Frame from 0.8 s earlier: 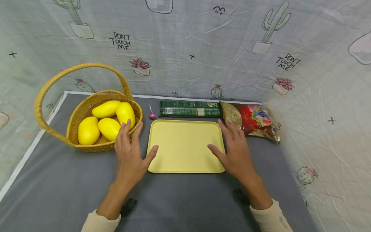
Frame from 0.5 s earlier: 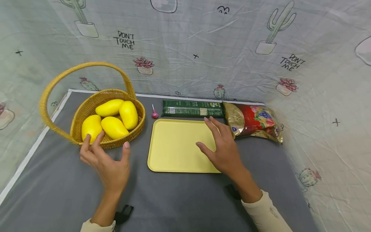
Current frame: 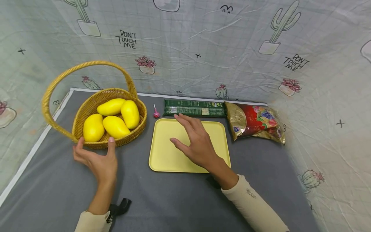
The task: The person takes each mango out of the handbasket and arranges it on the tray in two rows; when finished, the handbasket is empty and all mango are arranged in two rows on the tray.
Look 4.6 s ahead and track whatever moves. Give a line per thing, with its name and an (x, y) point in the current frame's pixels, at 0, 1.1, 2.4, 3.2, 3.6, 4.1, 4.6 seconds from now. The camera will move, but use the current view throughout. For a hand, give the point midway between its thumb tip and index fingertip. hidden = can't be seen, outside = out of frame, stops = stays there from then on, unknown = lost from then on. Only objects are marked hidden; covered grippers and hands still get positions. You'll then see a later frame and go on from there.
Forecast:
yellow mango: (130, 114) (130, 114) (125, 114) (132, 107) (153, 110) (167, 122) (167, 125)
right hand: (172, 128) (126, 111) (120, 112) (128, 105) (150, 108) (164, 121) (164, 124)

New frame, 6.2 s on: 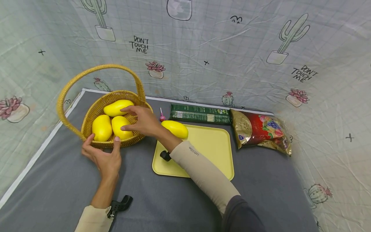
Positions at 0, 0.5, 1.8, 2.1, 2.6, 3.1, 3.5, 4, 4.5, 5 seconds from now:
yellow mango: (122, 128) (121, 127) (122, 115) (126, 114) (145, 114) (168, 119) (187, 123) (203, 130) (205, 132) (207, 131)
right hand: (119, 120) (114, 124) (117, 115) (122, 112) (142, 113) (167, 117) (186, 122) (201, 130) (204, 132) (196, 126)

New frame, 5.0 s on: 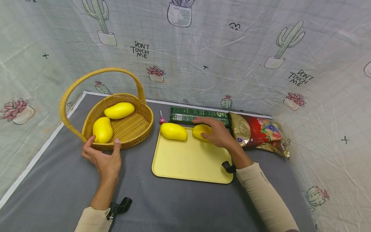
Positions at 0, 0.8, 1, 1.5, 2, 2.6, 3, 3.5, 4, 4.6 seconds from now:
yellow mango: (103, 130) (103, 130) (103, 130) (103, 130) (103, 130) (102, 131) (103, 130) (107, 128) (117, 124) (134, 121)
right hand: (196, 129) (155, 118) (144, 118) (122, 120) (109, 123) (99, 127) (96, 129) (102, 127) (113, 122) (133, 121)

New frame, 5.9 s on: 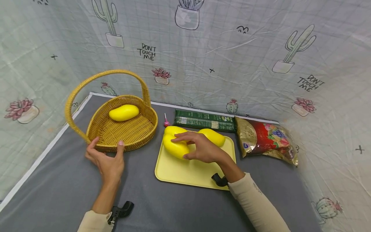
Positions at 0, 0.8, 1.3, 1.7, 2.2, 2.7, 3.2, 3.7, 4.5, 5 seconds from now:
yellow mango: (124, 113) (124, 113) (124, 113) (124, 113) (124, 113) (122, 114) (121, 116) (121, 124) (126, 123) (151, 130)
right hand: (176, 150) (173, 150) (152, 134) (134, 122) (121, 114) (116, 113) (118, 116) (120, 123) (126, 123) (150, 130)

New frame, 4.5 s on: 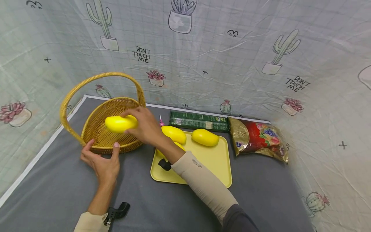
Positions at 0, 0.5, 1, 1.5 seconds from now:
yellow mango: (121, 124) (146, 130) (175, 136) (199, 147)
right hand: (121, 124) (145, 131) (174, 139) (198, 149)

